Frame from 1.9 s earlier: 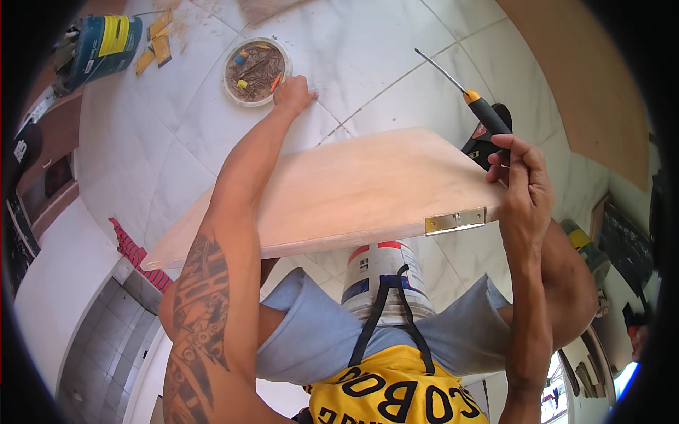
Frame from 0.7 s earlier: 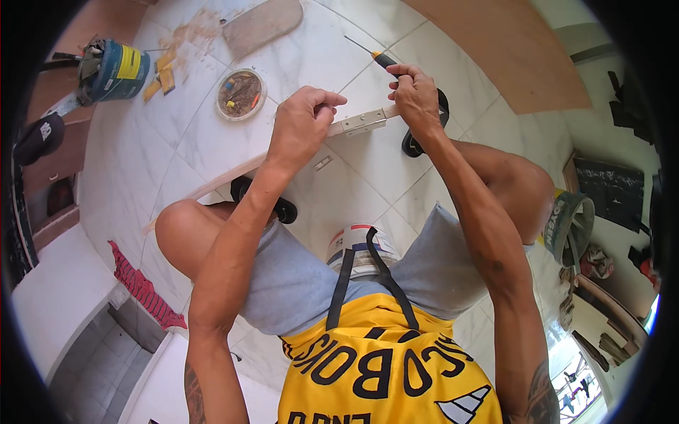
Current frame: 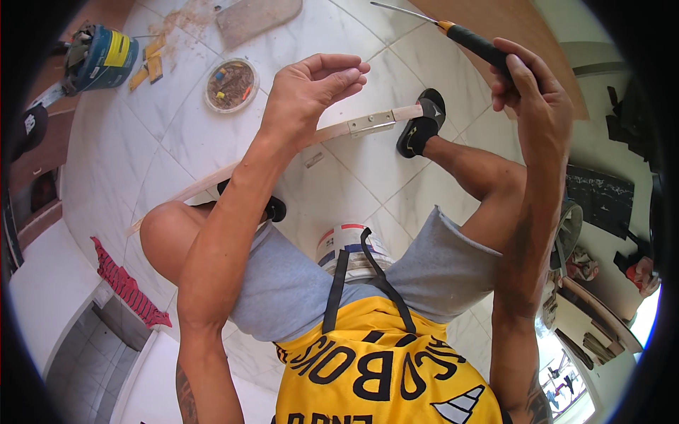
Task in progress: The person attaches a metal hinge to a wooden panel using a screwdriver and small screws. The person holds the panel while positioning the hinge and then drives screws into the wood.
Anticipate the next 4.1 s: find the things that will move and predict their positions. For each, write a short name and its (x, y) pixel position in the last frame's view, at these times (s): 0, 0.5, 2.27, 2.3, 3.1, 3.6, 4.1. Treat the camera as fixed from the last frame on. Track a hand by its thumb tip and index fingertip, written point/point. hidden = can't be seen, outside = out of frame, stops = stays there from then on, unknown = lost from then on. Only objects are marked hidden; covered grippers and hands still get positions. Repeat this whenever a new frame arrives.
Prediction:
black and yellow screwdriver: (451, 30) (494, 83) (384, 89) (383, 90) (379, 92) (387, 87) (388, 83)
light wooden panel: (308, 139) (308, 139) (278, 151) (277, 151) (275, 152) (268, 152) (266, 154)
small screw: (361, 73) (368, 70) (376, 114) stops
left hand: (353, 69)/(354, 63) (354, 64)/(360, 53) (384, 125)/(376, 110) (384, 125)/(376, 110) (382, 124)/(379, 108) (384, 121)/(379, 108) (380, 126)/(382, 111)
right hand: (510, 58)/(494, 42) (518, 144)/(476, 120) (398, 115)/(402, 109) (397, 115)/(402, 109) (392, 118)/(397, 111) stops

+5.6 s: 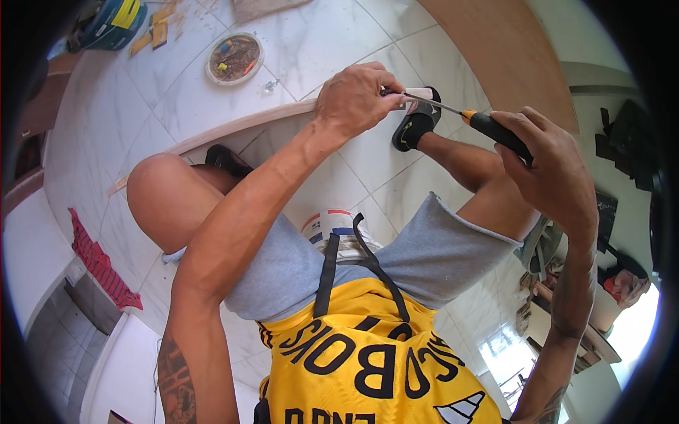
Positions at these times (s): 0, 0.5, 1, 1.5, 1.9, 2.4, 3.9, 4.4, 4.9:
black and yellow screwdriver: (471, 118) (467, 111) (454, 98) (445, 94) (448, 88) (447, 81) (447, 86) stops
small screw: (386, 90) (386, 92) (386, 91) (383, 94) (389, 98) (389, 98) (397, 96) (404, 92) (405, 92)
left hand: (402, 99)/(398, 92) (402, 99)/(397, 93) (402, 99)/(399, 91) (399, 102)/(395, 90) (401, 103)/(397, 95) (400, 104)/(397, 95) (394, 106)/(392, 92) (387, 106)/(378, 93) (389, 106)/(379, 93)
right hand: (505, 146)/(498, 117) (506, 139)/(494, 109) (498, 119)/(490, 89) (489, 108)/(483, 84) (491, 92)/(488, 70) (491, 75)/(481, 46) (491, 90)/(480, 53) (492, 90)/(485, 65) (492, 88)/(488, 68)

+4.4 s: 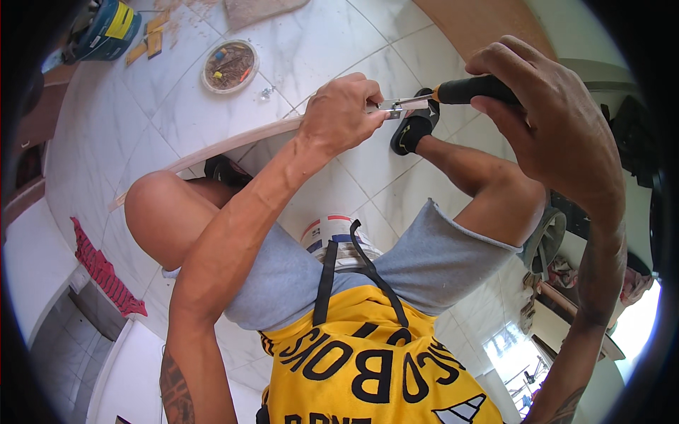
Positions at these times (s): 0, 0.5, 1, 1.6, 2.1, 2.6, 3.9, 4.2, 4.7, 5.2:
black and yellow screwdriver: (441, 93) (441, 96) (438, 93) (439, 96) (440, 99) (440, 99) (436, 60) (433, 73) (428, 61) (455, 95)
light wooden panel: (272, 128) (272, 128) (272, 128) (269, 130) (270, 129) (268, 129) (292, 133) stops
small screw: hidden hidden hidden hidden hidden hidden hidden (273, 96) (277, 77) (345, 72)
left hand: (382, 113)/(372, 100) (383, 113)/(374, 100) (384, 113)/(376, 100) (386, 113)/(376, 99) (386, 114)/(376, 99) (383, 114)/(375, 100) (256, 91)/(257, 90) (270, 95)/(269, 90) (275, 74)/(271, 73) (339, 71)/(342, 65)
right hand: (488, 97)/(480, 71) (488, 94)/(483, 73) (482, 87)/(474, 60) (482, 87)/(478, 61) (484, 91)/(479, 63) (489, 102)/(482, 79) (466, 100)/(456, 87) (466, 110)/(459, 95) (465, 98)/(458, 86) (508, 138)/(502, 111)

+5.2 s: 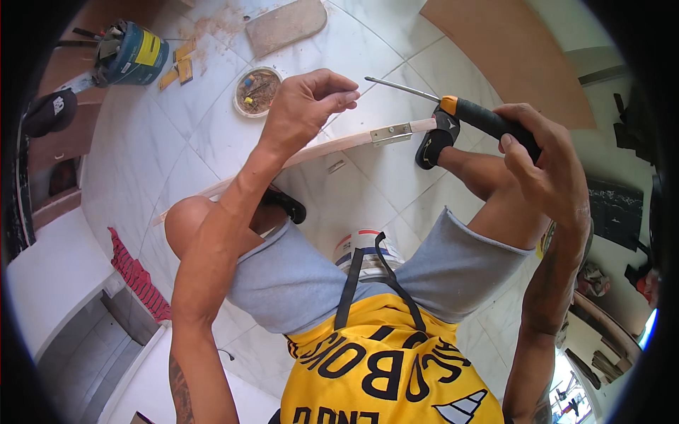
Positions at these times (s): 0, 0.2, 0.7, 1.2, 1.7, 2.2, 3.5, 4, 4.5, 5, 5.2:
black and yellow screwdriver: (452, 106) (460, 135) (455, 150) (443, 142) (409, 137) (400, 147) (404, 139) (409, 132) (397, 137) (389, 136) (402, 129)
light wooden panel: (306, 155) (306, 155) (306, 155) (306, 155) (306, 155) (306, 155) (284, 155) stops
small screw: (356, 94) (374, 110) (383, 132) (382, 133) (378, 128) (373, 128) (377, 129) (368, 149) (361, 156) (357, 158) (366, 148)
left hand: (351, 94)/(354, 88) (370, 121)/(372, 111) (380, 138)/(392, 107) (376, 134)/(395, 107) (373, 128)/(390, 103) (361, 128)/(377, 104) (378, 133)/(376, 122) stops
right hand: (506, 140)/(499, 114) (519, 168)/(511, 139) (514, 180)/(507, 153) (507, 159)/(494, 129) (454, 123)/(475, 137) (435, 127)/(450, 131) (425, 145)/(454, 116) (441, 168)/(464, 113) (427, 185)/(444, 115) (421, 157)/(438, 112) (443, 143)/(456, 103)

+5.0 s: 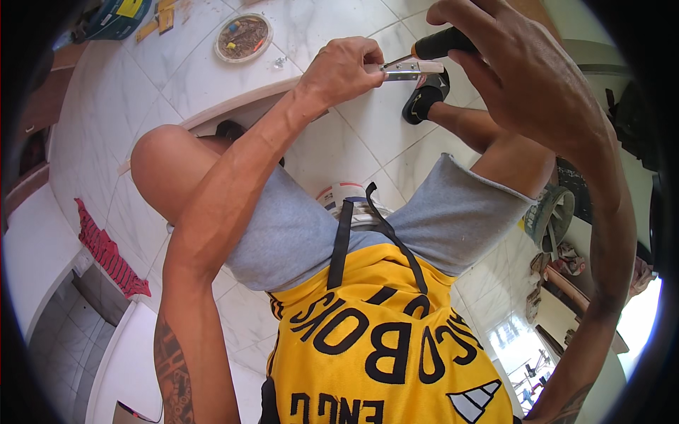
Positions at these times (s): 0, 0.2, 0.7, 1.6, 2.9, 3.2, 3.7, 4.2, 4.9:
black and yellow screwdriver: (420, 50) (425, 53) (426, 52) (423, 53) (420, 64) (430, 56) (428, 46) (425, 53) (419, 55)
small screw: (382, 68) (384, 68) (387, 68) (382, 67) hidden (392, 53) (392, 46) (390, 52) hidden
left hand: (382, 72)/(377, 63) (384, 73)/(378, 63) (384, 73)/(378, 63) (385, 71)/(379, 61) (379, 78)/(368, 67) (382, 84)/(373, 65) (389, 84)/(378, 73) (392, 82)/(378, 70) (403, 78)/(381, 65)
right hand: (455, 72)/(470, 37) (468, 71)/(480, 39) (436, 63)/(460, 28) (458, 100)/(467, 43) (444, 81)/(447, 44) (449, 80)/(459, 48) (448, 71)/(452, 35) (444, 81)/(448, 42) (455, 82)/(460, 46)

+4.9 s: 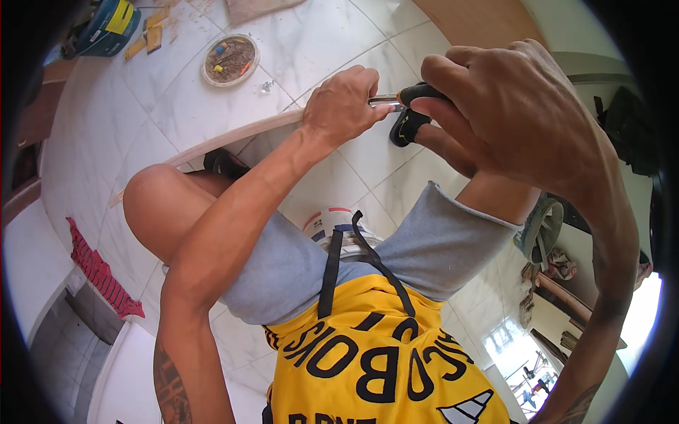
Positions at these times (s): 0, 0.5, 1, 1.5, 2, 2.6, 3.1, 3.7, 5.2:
black and yellow screwdriver: (406, 96) (437, 83) (460, 98) (456, 97) (453, 96) (447, 96) (450, 102) stops
right hand: (442, 124)/(449, 87) (487, 97)/(487, 72) (503, 115)/(501, 91) (499, 114)/(497, 92) (489, 118)/(485, 90) (486, 124)/(481, 90) (499, 128)/(488, 94) (490, 125)/(487, 95) (490, 128)/(492, 104)

